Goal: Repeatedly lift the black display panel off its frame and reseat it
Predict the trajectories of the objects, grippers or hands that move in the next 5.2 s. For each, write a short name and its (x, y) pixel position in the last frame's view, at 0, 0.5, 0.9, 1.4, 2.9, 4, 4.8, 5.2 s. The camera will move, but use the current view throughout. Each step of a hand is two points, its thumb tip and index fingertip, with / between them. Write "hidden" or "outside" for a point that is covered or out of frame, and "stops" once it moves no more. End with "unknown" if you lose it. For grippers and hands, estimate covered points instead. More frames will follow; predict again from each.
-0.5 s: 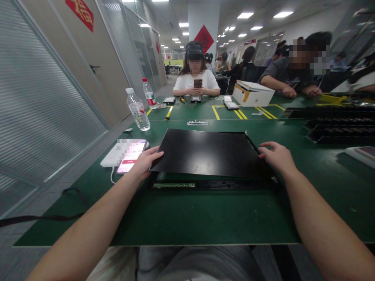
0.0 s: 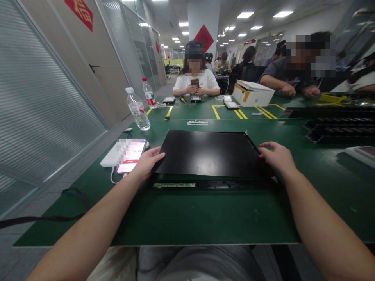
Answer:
left hand: (169, 155)/(168, 148) (169, 156)/(168, 149) (170, 156)/(168, 149) (171, 156)/(169, 151) (168, 157)/(166, 150) (168, 156)/(166, 148) (168, 161)/(166, 156) (167, 161)/(165, 155)
right hand: (259, 150)/(259, 149) (258, 150)/(258, 150) (258, 151)/(257, 150) (259, 151)/(258, 150) (263, 151)/(259, 151) (261, 160)/(254, 154) stops

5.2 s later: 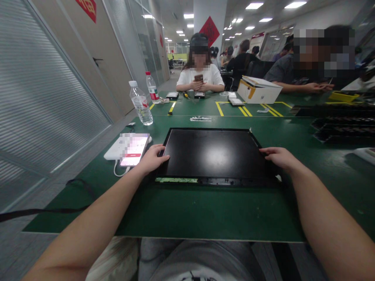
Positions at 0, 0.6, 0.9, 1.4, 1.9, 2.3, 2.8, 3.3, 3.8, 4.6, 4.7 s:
left hand: (170, 156)/(168, 150) (170, 156)/(167, 142) (169, 169)/(172, 155) (167, 176)/(171, 166) (168, 175)/(172, 165) (164, 155)/(168, 150) (163, 158)/(172, 151) (161, 158)/(171, 153) (159, 157)/(168, 155) (161, 154)/(164, 151) (161, 155)/(165, 151)

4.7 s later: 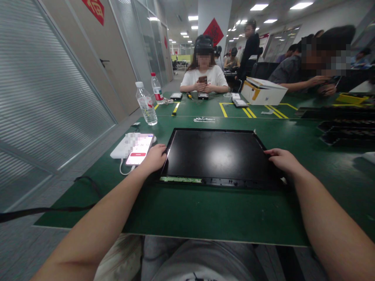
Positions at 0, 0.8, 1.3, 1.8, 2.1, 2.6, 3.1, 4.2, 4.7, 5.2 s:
black display panel: (217, 153) (214, 150) (215, 151) (215, 152) (214, 150) (214, 150) (215, 145) (240, 146) (280, 132) (307, 134)
left hand: (165, 155)/(169, 151) (167, 149)/(168, 142) (175, 149)/(169, 140) (176, 154)/(175, 143) (176, 152)/(173, 140) (175, 150)/(174, 138) (176, 147)/(174, 131) (175, 149)/(177, 144) (175, 157)/(178, 152) (176, 158)/(178, 153)
right hand: (269, 161)/(262, 154) (269, 161)/(262, 154) (269, 161)/(262, 154) (269, 161)/(262, 154) (270, 162)/(262, 154) (269, 161)/(262, 154) (265, 152)/(263, 152) (293, 143)/(293, 137) (315, 142)/(319, 139) (323, 145)/(335, 149)

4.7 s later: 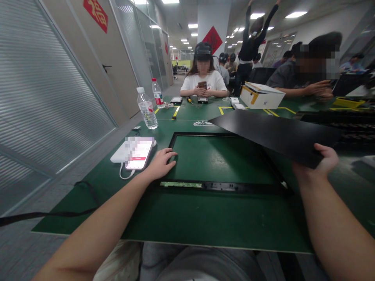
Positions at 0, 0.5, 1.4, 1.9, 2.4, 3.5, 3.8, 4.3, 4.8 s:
black display panel: (278, 136) (305, 138) (296, 143) (292, 144) hidden (295, 141) (295, 138) (264, 137) (235, 144)
left hand: (175, 161)/(177, 156) (176, 162)/(178, 157) (176, 162)/(178, 157) (176, 162)/(178, 157) (175, 162)/(177, 156) (177, 161)/(178, 156) (176, 159)/(178, 154) (173, 149)/(174, 143) (163, 144)/(168, 140)
right hand: (314, 146)/(317, 143) (322, 149)/(333, 153) (306, 152)/(314, 151) (302, 158)/(310, 156) unknown

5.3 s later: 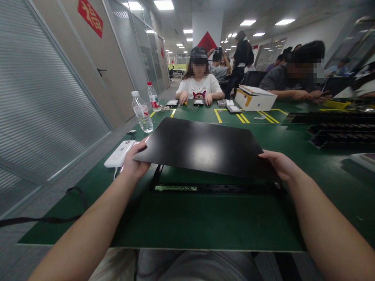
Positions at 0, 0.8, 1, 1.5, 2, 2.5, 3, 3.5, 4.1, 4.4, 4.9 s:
black display panel: (206, 147) (204, 150) (205, 150) (206, 152) (207, 152) (208, 153) (209, 154) stops
left hand: (147, 144)/(154, 134) (154, 149)/(158, 140) (156, 150)/(161, 141) (160, 151)/(162, 144) (161, 153)/(162, 145) (163, 154)/(164, 146) (165, 155)/(165, 148) (166, 156)/(165, 150) (165, 155)/(165, 151) (167, 155)/(164, 152) (169, 157)/(165, 151)
right hand: (259, 157)/(252, 153) (262, 155)/(260, 151) (264, 155)/(261, 151) (265, 160)/(264, 153) (266, 160)/(265, 155) (267, 159)/(267, 155) (267, 159)/(266, 155) (265, 158)/(265, 157) stops

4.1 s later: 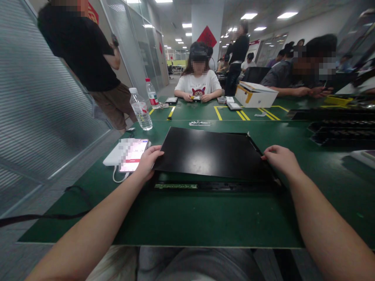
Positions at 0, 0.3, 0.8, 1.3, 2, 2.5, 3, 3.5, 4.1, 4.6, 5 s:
left hand: (165, 153)/(164, 149) (167, 153)/(164, 150) (169, 155)/(165, 149) (169, 155)/(166, 147) (169, 156)/(165, 149) (169, 156)/(165, 150) (167, 153)/(165, 150) (167, 157)/(166, 155) (167, 160)/(166, 159) (167, 159)/(167, 157) (170, 169)/(169, 157)

